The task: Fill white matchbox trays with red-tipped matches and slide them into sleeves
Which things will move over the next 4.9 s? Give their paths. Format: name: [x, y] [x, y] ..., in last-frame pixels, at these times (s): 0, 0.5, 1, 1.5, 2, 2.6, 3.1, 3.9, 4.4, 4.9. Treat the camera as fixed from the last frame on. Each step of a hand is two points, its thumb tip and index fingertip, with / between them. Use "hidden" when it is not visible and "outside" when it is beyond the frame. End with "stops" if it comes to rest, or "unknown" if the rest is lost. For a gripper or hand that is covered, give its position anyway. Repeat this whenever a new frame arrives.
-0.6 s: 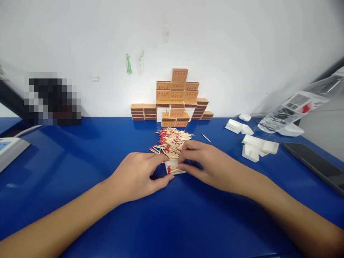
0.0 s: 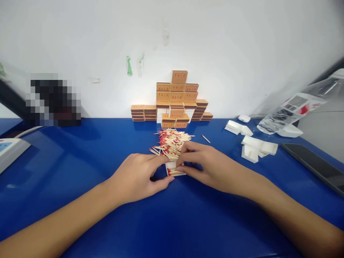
white matchbox tray: [175, 169] [176, 167] [176, 168] [177, 169] [180, 176] [181, 177] [176, 169] stops
single red-tipped match: [206, 139] [204, 136] [186, 150] [178, 158] hidden hidden hidden hidden hidden hidden
small bunch of red-tipped matches: hidden hidden hidden hidden [173, 156] [168, 155] [182, 152] [175, 166] [175, 168] [177, 168]
left hand: [170, 175]/[172, 163] [171, 175]/[172, 163] [170, 175]/[172, 162] [170, 176]/[173, 163] [172, 183]/[172, 171] [173, 185]/[168, 177] [171, 176]/[169, 167] [171, 176]/[170, 164] [172, 179]/[172, 166] [173, 179]/[171, 167]
right hand: [181, 165]/[178, 168] [202, 137]/[209, 141] [190, 152]/[193, 156] [185, 159]/[191, 164] [176, 158]/[182, 157] [171, 157]/[172, 158] [188, 152]/[189, 156] [184, 167]/[185, 170] [182, 170]/[181, 168] [185, 167]/[191, 172]

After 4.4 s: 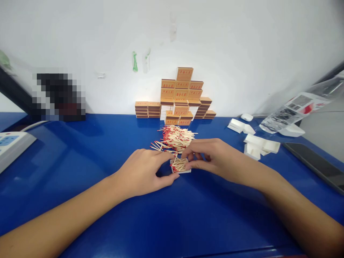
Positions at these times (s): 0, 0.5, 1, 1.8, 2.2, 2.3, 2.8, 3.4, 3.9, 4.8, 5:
left hand: [175, 174]/[175, 162] [177, 174]/[174, 163] [177, 174]/[175, 164] [176, 173]/[174, 163] [176, 173]/[175, 162] [176, 173]/[175, 163] [177, 174]/[174, 163] [177, 175]/[182, 163] [180, 173]/[182, 161] [177, 173]/[177, 157] [177, 171]/[177, 160]
right hand: [186, 165]/[185, 164] [189, 163]/[194, 168] [185, 165]/[186, 167] [183, 167]/[186, 172] [185, 161]/[188, 164] [183, 159]/[184, 158] [188, 161]/[190, 164] [193, 164]/[194, 168] [191, 165]/[192, 167] [188, 164]/[188, 167] [185, 165]/[189, 169]

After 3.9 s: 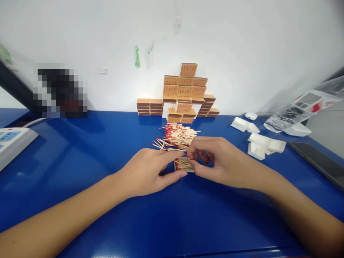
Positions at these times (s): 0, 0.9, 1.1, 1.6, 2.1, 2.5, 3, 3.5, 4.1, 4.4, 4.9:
left hand: [182, 171]/[184, 159] [179, 171]/[179, 156] [179, 170]/[179, 158] [179, 171]/[178, 160] [178, 171]/[174, 163] [179, 172]/[176, 161] [179, 172]/[176, 160] [179, 172]/[175, 161] [179, 171]/[176, 161] [179, 171]/[176, 160] [179, 173]/[174, 163]
right hand: [193, 163]/[194, 166] [190, 162]/[190, 166] [187, 163]/[191, 168] [190, 162]/[192, 167] [184, 163]/[180, 167] [182, 162]/[182, 167] [184, 160]/[185, 165] [190, 162]/[192, 167] [192, 161]/[191, 167] [191, 152]/[194, 155] [195, 151]/[200, 155]

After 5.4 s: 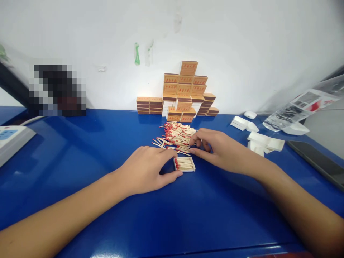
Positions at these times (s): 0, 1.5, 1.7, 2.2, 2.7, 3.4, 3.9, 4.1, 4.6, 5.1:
small bunch of red-tipped matches: [184, 150] [184, 158] [185, 156] [182, 159] [182, 160] [183, 160] [183, 161] hidden hidden hidden
left hand: [179, 172]/[174, 162] [176, 167]/[173, 158] [177, 167]/[173, 158] [176, 167]/[173, 158] [178, 167]/[173, 158] [178, 168]/[175, 157] [178, 169]/[176, 159] [177, 170]/[176, 159] [178, 172]/[179, 161] [179, 169]/[179, 155]
right hand: [188, 151]/[192, 151] [193, 159]/[200, 163] [194, 157]/[201, 160] [191, 158]/[197, 161] [187, 157]/[189, 161] [188, 158]/[185, 161] [187, 157]/[185, 159] [192, 149]/[191, 153] [195, 149]/[198, 153] [196, 148]/[200, 150]

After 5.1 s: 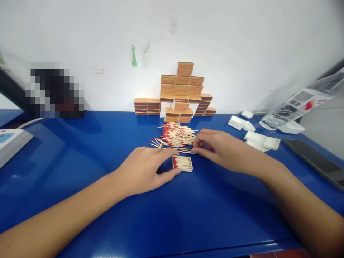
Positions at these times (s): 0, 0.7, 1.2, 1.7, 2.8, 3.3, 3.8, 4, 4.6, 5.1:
white matchbox tray: [183, 163] [177, 145] [171, 137] [174, 139] [172, 137] [172, 138] [170, 141] [170, 143] hidden hidden
orange matchbox sleeve: [211, 110] [212, 107] [192, 127] [194, 132] [198, 132] [198, 131] [196, 136] [193, 139] [180, 140] [176, 146]
left hand: [177, 169]/[177, 155] [174, 152]/[168, 143] [168, 144]/[165, 133] [167, 147]/[166, 133] [170, 145]/[166, 132] [170, 147]/[166, 132] [171, 149]/[164, 135] [173, 151]/[166, 135] [178, 156]/[174, 132] [179, 161]/[174, 136]
right hand: [194, 148]/[198, 151] [210, 106]/[219, 110] [195, 124]/[203, 135] [196, 130]/[204, 141] [201, 130]/[207, 142] [198, 129]/[205, 142] [196, 135]/[207, 149] [194, 138]/[204, 149] [189, 144]/[175, 132] [184, 156]/[172, 136]

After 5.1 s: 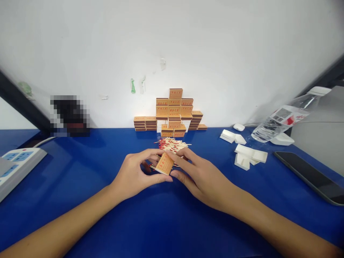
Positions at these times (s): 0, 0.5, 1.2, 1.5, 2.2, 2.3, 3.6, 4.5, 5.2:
orange matchbox sleeve: [165, 164] [137, 118] [142, 115] [145, 114] [150, 114] stops
orange matchbox sleeve: [197, 113] [197, 113] [197, 113] [197, 113] [197, 113] [197, 113] [175, 179] [136, 153] [136, 153]
white matchbox tray: [227, 137] [227, 137] [227, 137] [227, 137] [227, 137] [227, 137] [227, 137] [184, 167] [170, 181]
left hand: [170, 176]/[166, 153] [137, 121]/[135, 115] [148, 118]/[145, 116] [149, 118]/[145, 114] [149, 147]/[149, 148] [151, 149]/[150, 151] [172, 187]/[165, 178] [133, 156]/[128, 152] [169, 190]/[164, 177]
right hand: [174, 171]/[164, 153] [187, 152]/[180, 150] [188, 150]/[183, 151] [189, 150]/[184, 151] [208, 123]/[210, 125] [205, 116]/[208, 119] [198, 150]/[203, 159] [189, 174]/[185, 161] [169, 153]/[170, 150]

